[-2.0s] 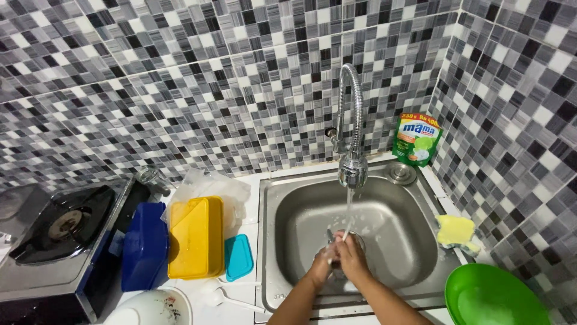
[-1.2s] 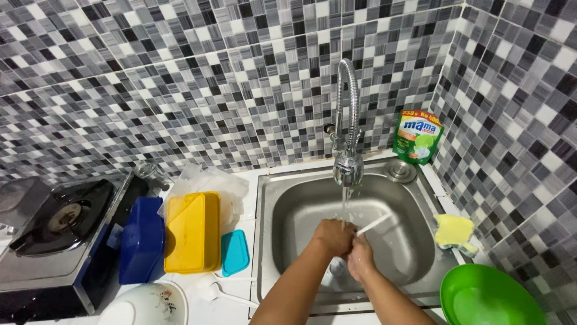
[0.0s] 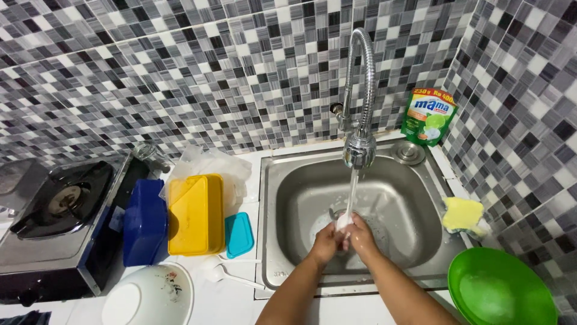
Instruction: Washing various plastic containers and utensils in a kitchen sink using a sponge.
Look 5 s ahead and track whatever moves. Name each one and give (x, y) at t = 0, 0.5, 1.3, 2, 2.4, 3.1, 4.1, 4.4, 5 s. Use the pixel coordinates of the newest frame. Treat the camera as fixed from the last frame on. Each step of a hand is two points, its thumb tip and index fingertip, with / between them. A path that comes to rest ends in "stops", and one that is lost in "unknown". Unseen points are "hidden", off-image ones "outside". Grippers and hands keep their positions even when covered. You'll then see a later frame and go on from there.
white plastic spoon: (349, 208) (355, 226) (348, 224) (345, 233) (355, 220) (358, 216) (358, 219) (351, 220) (356, 217)
left hand: (344, 231)/(347, 230) (354, 245)/(354, 243) (348, 247)/(348, 245) (347, 244)/(344, 245) (344, 233)/(344, 229) (345, 233)/(340, 238) (341, 235)/(346, 234) (339, 240)/(343, 232) (342, 234)/(344, 237)
right hand: (346, 226)/(340, 217) (350, 220)/(348, 216) (343, 225)/(348, 206) (350, 224)/(356, 203) (363, 213)/(380, 197) (351, 219)/(349, 221) (345, 227)/(350, 226) (346, 229)/(346, 221) (348, 223)/(354, 221)

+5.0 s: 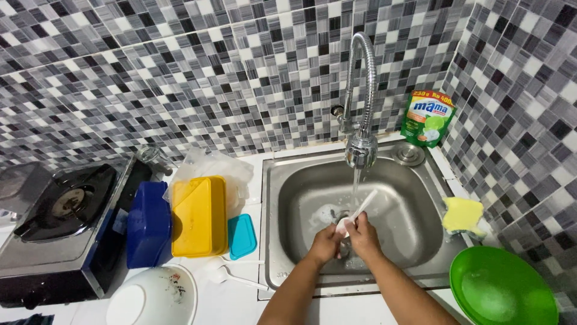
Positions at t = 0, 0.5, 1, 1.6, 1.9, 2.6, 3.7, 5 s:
white plastic spoon: (355, 215) (353, 216) (346, 227) (352, 224) (345, 232) (350, 226) (338, 215) (237, 267)
left hand: (342, 231)/(344, 235) (345, 235)/(345, 243) (344, 242)/(349, 237) (352, 248)/(358, 234) (354, 268)/(352, 249) (345, 247)/(348, 241) (340, 237)/(340, 236) (340, 248)/(339, 232)
right hand: (347, 221)/(353, 219) (345, 223)/(346, 221) (340, 229)/(341, 224) (338, 230)/(351, 213) (339, 236)/(341, 224) (352, 211)/(350, 212) (346, 169)/(346, 170) (260, 247)/(268, 241)

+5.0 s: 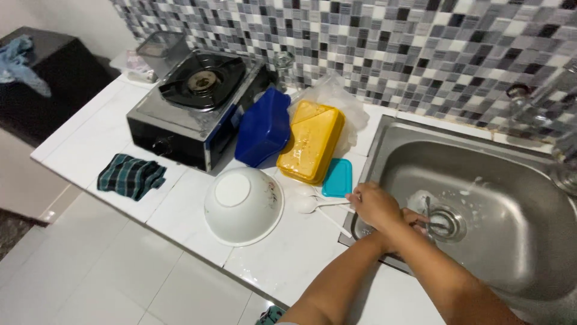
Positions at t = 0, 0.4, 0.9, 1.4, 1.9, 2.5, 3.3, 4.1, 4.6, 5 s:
metal spoon: (428, 217) (428, 217) (422, 214) (460, 236) (466, 225) (451, 222) (454, 226) (462, 217) (460, 215) (459, 226)
yellow and green sponge: outside outside outside outside (558, 249) (485, 213) (484, 216) (470, 219) (514, 228) (477, 209)
left hand: (424, 237)/(428, 221) (409, 218)/(416, 210) (415, 221)/(422, 214) (443, 240)/(439, 243) (446, 232)/(451, 236) (440, 234)/(448, 234) (443, 232)/(440, 239) (442, 229)/(439, 235) (440, 221)/(439, 230) (449, 234)/(444, 242)
right hand: (349, 196)/(356, 195) (445, 213)/(451, 218) (425, 236)/(424, 236) (484, 232)/(495, 224) outside (455, 225)/(458, 206) (469, 219)/(478, 215) (454, 230)/(459, 217) (514, 229)/(509, 220) (461, 206)/(473, 204)

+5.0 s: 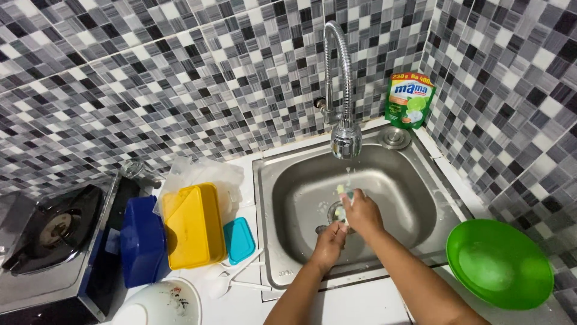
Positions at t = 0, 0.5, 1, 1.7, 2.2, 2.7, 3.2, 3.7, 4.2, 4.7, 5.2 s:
metal spoon: (343, 219) (344, 215) (342, 219) (341, 218) (340, 224) (347, 226) (338, 211) (337, 205) (344, 227) stops
yellow and green sponge: (343, 200) (355, 198) (348, 201) (346, 196) (347, 200) (360, 195) (353, 202) (351, 213) (360, 196) (346, 199) (350, 195)
left hand: (346, 228)/(347, 235) (343, 226)/(344, 233) (343, 227)/(345, 236) (340, 226)/(345, 228) (332, 225)/(335, 226) (345, 235)/(350, 229) (339, 231)/(344, 222) (334, 226)/(340, 226) (342, 227)/(348, 231) (340, 226)/(346, 225) (342, 229)/(348, 234)
right hand: (342, 200)/(351, 192) (357, 194)/(362, 192) (347, 200)/(357, 195) (346, 194)/(348, 192) (344, 214)/(350, 210) (346, 205)/(358, 189) (348, 207)/(350, 200) (349, 213)/(351, 204) (359, 198)/(355, 202) (339, 205)/(341, 194) (350, 193)/(353, 186)

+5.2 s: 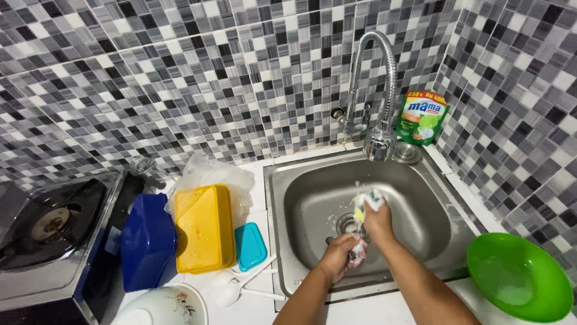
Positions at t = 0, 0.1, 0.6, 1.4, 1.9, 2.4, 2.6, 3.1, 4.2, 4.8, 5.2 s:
metal spoon: (360, 231) (362, 234) (354, 216) (373, 225) (369, 226) (349, 204) (356, 199) (349, 234) (355, 230) (353, 225) (355, 223)
yellow and green sponge: (367, 203) (364, 211) (377, 206) (386, 188) (377, 196) (352, 219) (359, 214) (362, 226) (361, 199) (379, 187) (367, 189)
left hand: (357, 238)/(364, 244) (363, 243)/(370, 248) (358, 235)/(361, 239) (369, 250)/(370, 233) (365, 247)/(366, 237) (357, 238)/(357, 229) (360, 237)/(356, 228) (352, 237)/(354, 245) (355, 240)/(355, 244) stops
right hand: (364, 202)/(367, 196) (371, 200)/(369, 202) (382, 199)/(377, 207) (375, 191)/(386, 188) (376, 192)/(375, 198) (353, 224)/(350, 215) (361, 218)/(365, 202) (381, 230)/(358, 220) (356, 205)/(364, 182) (373, 195)/(378, 188) (363, 202)/(364, 189)

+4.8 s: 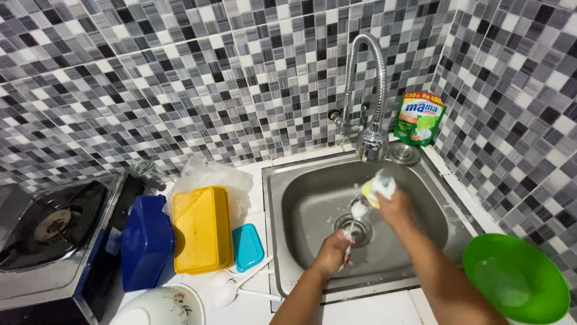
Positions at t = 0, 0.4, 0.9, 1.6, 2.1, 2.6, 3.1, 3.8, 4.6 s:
metal spoon: (352, 226) (354, 224) (351, 225) (350, 219) (346, 221) (353, 221) (346, 220) (319, 216) (347, 217)
yellow and green sponge: (378, 189) (366, 191) (364, 198) (380, 191) (353, 200) (371, 186) (362, 199) (344, 219) (353, 192)
left hand: (348, 238)/(353, 243) (351, 238)/(354, 241) (350, 236)/(356, 237) (348, 238)/(353, 231) (344, 232)/(349, 232) (348, 230)/(354, 232) (343, 231)/(350, 230) (324, 225)/(327, 215) (347, 236)/(353, 231)
right hand: (372, 196)/(377, 190) (362, 203)/(363, 191) (363, 202)/(370, 183) (383, 188)/(378, 187) (351, 210)/(354, 193) (366, 193)/(366, 185) (356, 207)/(359, 195) (344, 232)/(341, 217) (341, 220)/(337, 203)

